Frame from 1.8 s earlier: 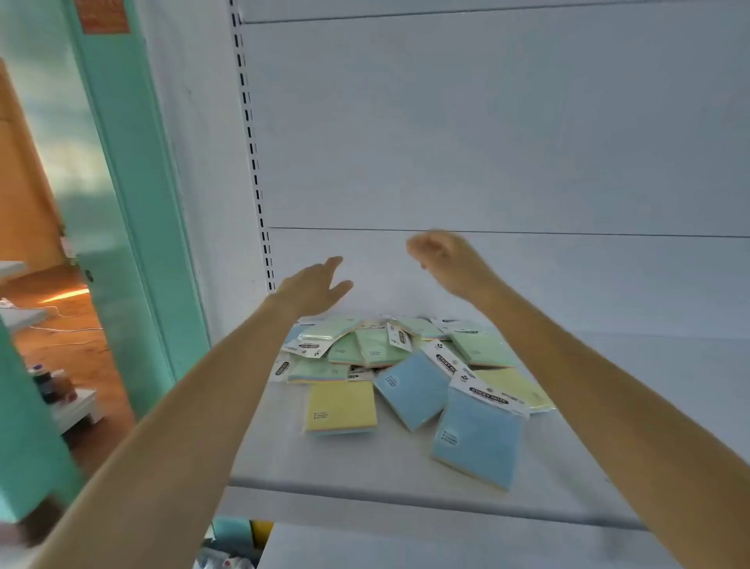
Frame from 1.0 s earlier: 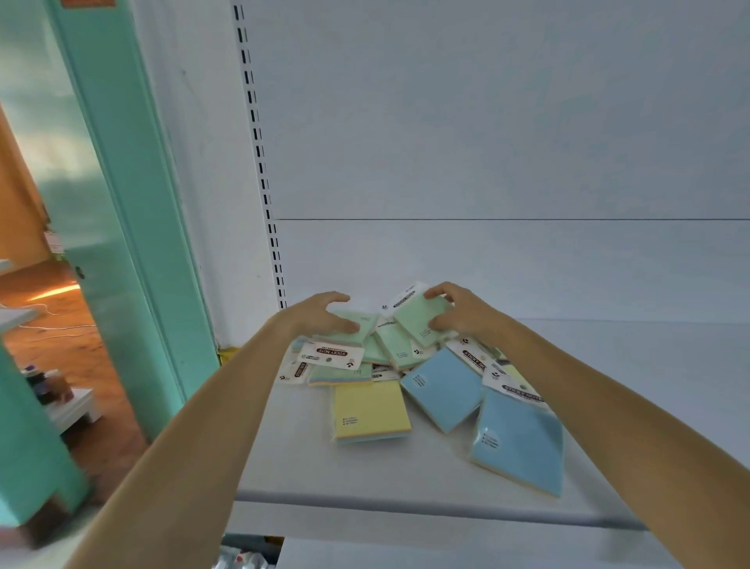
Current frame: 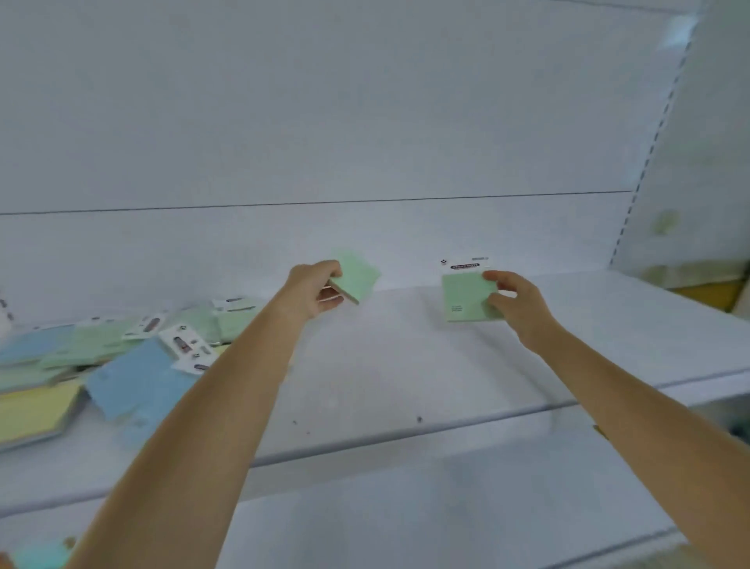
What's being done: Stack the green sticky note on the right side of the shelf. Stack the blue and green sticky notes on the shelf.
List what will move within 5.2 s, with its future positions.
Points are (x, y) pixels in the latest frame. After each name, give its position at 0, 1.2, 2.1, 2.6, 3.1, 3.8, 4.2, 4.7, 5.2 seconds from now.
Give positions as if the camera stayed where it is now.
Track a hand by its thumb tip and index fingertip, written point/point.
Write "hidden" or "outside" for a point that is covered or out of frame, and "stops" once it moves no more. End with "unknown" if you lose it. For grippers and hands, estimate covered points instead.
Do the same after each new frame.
green sticky note pack: (355, 277) (591, 259) (634, 275) (627, 278) stops
green sticky note pack: (469, 292) (620, 280) (648, 285) (648, 285) hidden hidden hidden hidden hidden
blue sticky note pack: (158, 405) (158, 405) (158, 405) (158, 405) (158, 405) (201, 388) (186, 401) (243, 342) (492, 287)
green sticky note pack: (238, 321) (238, 321) (238, 321) (238, 321) (238, 321) (238, 321) (249, 326) (329, 299) (540, 272)
left hand: (340, 274)/(339, 272) (591, 267)/(568, 244) (627, 286)/(618, 278) (629, 275)/(614, 263) (462, 274)/(442, 261) (200, 371)/(183, 360) (184, 398)/(155, 360) (199, 342)/(194, 305) (452, 287)/(446, 261)
right hand: (493, 298)/(482, 276) (638, 278)/(620, 273) (661, 305)/(656, 306) (659, 303)/(644, 291) (506, 318)/(482, 307) (270, 312)/(264, 301) (260, 332)/(253, 324) (351, 298)/(332, 277) (559, 280)/(542, 259)

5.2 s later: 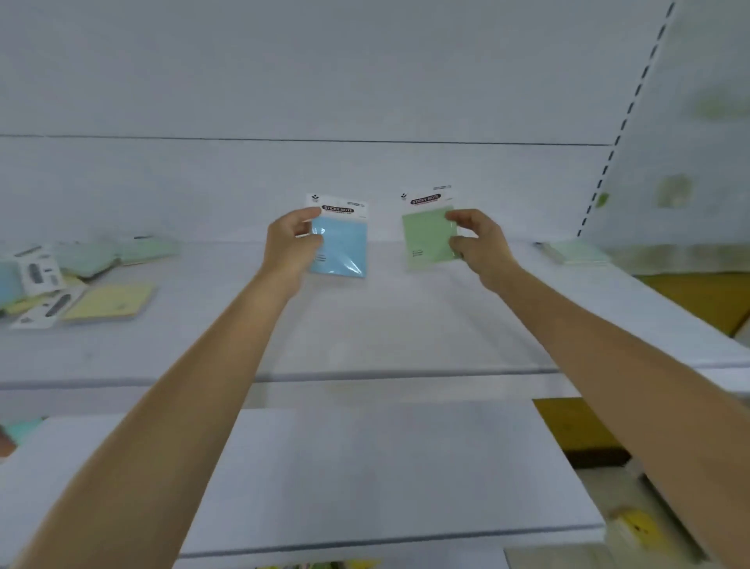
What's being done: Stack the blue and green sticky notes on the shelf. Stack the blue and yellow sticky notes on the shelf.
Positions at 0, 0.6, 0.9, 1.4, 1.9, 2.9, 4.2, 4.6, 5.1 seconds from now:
blue sticky note pack: (339, 242) (515, 239) (522, 247) (494, 257) (488, 253) (470, 256) stops
green sticky note pack: (429, 232) (572, 228) (576, 247) (562, 246) (579, 247) stops
blue sticky note pack: (14, 279) (14, 279) (14, 279) (14, 279) (14, 279) (14, 279) (119, 240) (306, 222) (326, 223)
yellow sticky note pack: (103, 302) (103, 302) (103, 302) (103, 302) (103, 302) (103, 302) (229, 275) (379, 270) (377, 259)
left hand: (315, 239)/(320, 211) (489, 233)/(481, 217) (500, 240)/(490, 227) (477, 250)/(469, 250) (490, 263)/(482, 250) (97, 259)/(99, 242) (88, 245)/(86, 199) (293, 224)/(290, 198) (319, 226)/(307, 202)
right hand: (458, 245)/(446, 219) (610, 230)/(594, 216) (612, 249)/(605, 255) (573, 253)/(562, 236) (540, 266)/(521, 250) (149, 301)/(161, 302) (240, 274)/(218, 247) (399, 274)/(380, 244) (402, 254)/(389, 247)

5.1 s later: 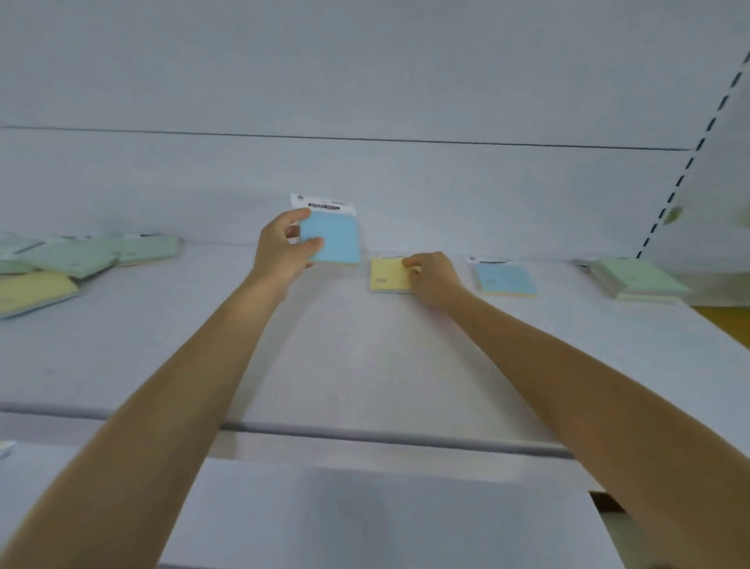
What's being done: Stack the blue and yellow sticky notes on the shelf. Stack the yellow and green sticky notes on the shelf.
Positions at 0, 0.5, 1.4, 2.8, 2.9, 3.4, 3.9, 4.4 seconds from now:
blue sticky note pack: (329, 233) (366, 225) (518, 272) hidden hidden hidden hidden hidden
yellow sticky note pack: (30, 292) (30, 292) (30, 292) (30, 292) (30, 292) (36, 295) (17, 297) (67, 245)
green sticky note pack: (70, 258) (70, 258) (70, 258) (70, 258) (70, 258) (62, 256) (64, 271) (156, 244)
left hand: (319, 237)/(309, 209) (353, 229)/(345, 201) (503, 284)/(494, 267) outside outside (18, 302)/(11, 289) outside (39, 253)/(43, 222)
right hand: (417, 271)/(403, 262) (405, 268)/(407, 256) (524, 311)/(545, 294) (8, 291)/(40, 271) (10, 283)/(50, 265) (53, 268)/(78, 237) (68, 258)/(71, 255) (191, 253)/(185, 227)

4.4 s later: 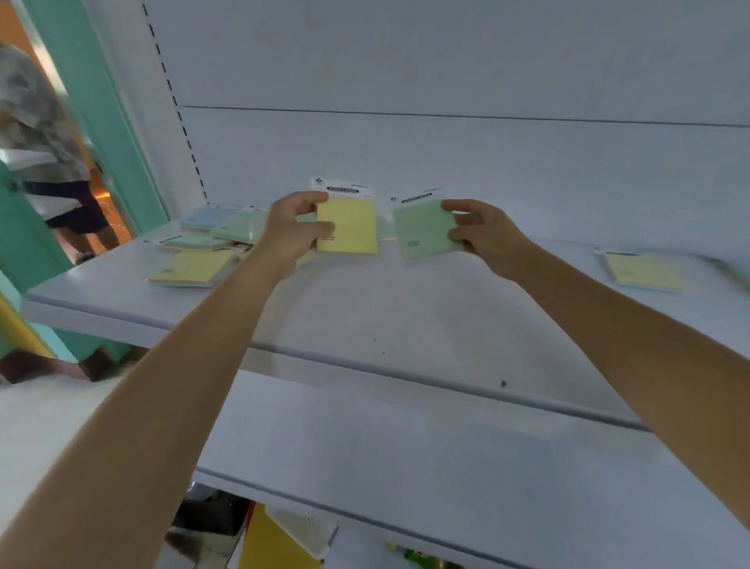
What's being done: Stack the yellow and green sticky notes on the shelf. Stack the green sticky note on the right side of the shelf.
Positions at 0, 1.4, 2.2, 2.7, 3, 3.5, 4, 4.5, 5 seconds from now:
yellow sticky note pack: (347, 222) (621, 264) (636, 266) stops
green sticky note pack: (424, 225) outside outside outside outside outside stops
left hand: (333, 228)/(330, 199) (608, 261)/(609, 245) outside outside outside outside (354, 257)/(349, 243) (230, 228)/(235, 212) (279, 226)/(259, 207)
right hand: (452, 236)/(440, 210) outside outside outside outside outside (465, 301)/(450, 268) (361, 232)/(372, 220) (367, 235)/(374, 237)

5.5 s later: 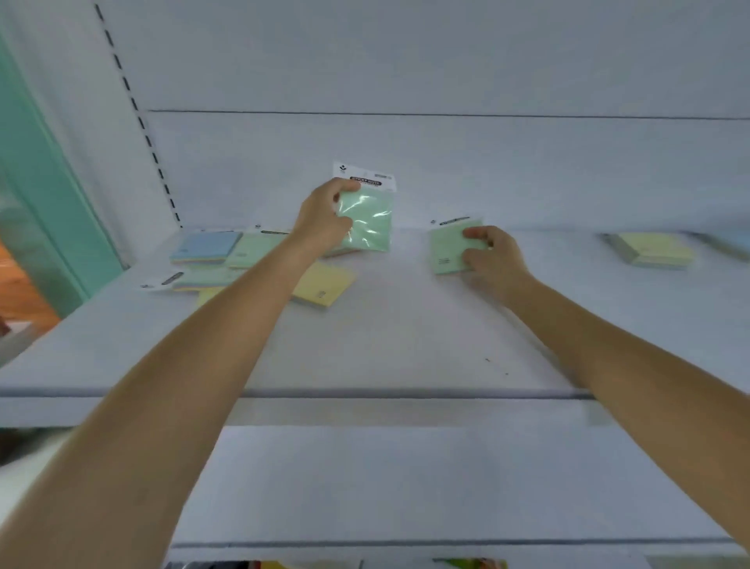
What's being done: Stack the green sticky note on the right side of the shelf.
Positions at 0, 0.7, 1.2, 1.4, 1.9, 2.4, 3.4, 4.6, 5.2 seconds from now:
green sticky note pack: (366, 216) (699, 226) outside outside outside outside outside stops
green sticky note pack: (455, 245) outside outside outside outside outside hidden hidden hidden
green sticky note pack: (257, 249) (257, 249) (257, 249) (257, 249) (257, 249) (257, 249) (257, 249) (257, 249) (272, 247)
left hand: (343, 226)/(358, 189) (703, 236)/(708, 194) outside outside outside outside outside (236, 252)/(227, 238) (267, 249)/(251, 211)
right hand: (468, 254)/(464, 233) outside outside outside outside outside outside (350, 236)/(344, 227) (340, 249)/(344, 208)

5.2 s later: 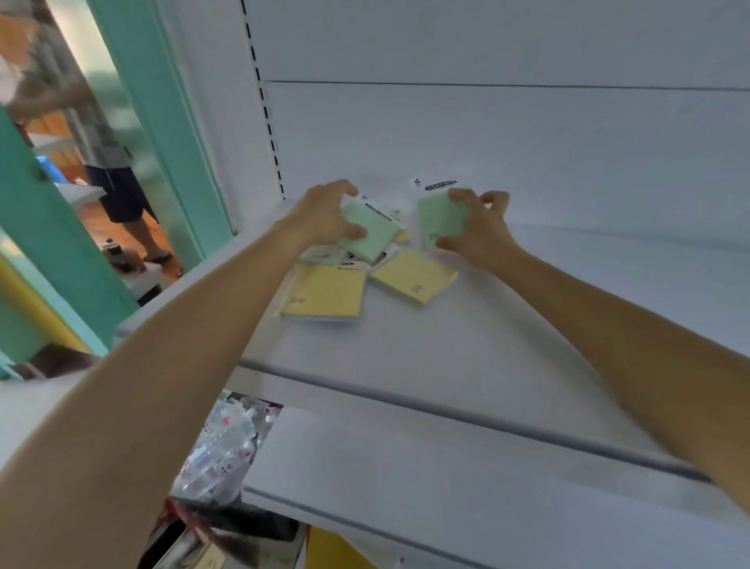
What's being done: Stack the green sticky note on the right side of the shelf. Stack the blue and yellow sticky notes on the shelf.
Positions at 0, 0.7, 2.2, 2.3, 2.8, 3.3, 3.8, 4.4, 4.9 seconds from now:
green sticky note pack: (369, 230) (468, 193) outside outside outside outside outside outside hidden
green sticky note pack: (442, 217) (606, 258) outside outside outside outside hidden hidden hidden
left hand: (366, 231)/(354, 190) (444, 192)/(459, 154) outside outside outside outside outside outside outside
right hand: (441, 240)/(451, 194) (646, 292)/(626, 242) outside outside outside outside outside outside outside

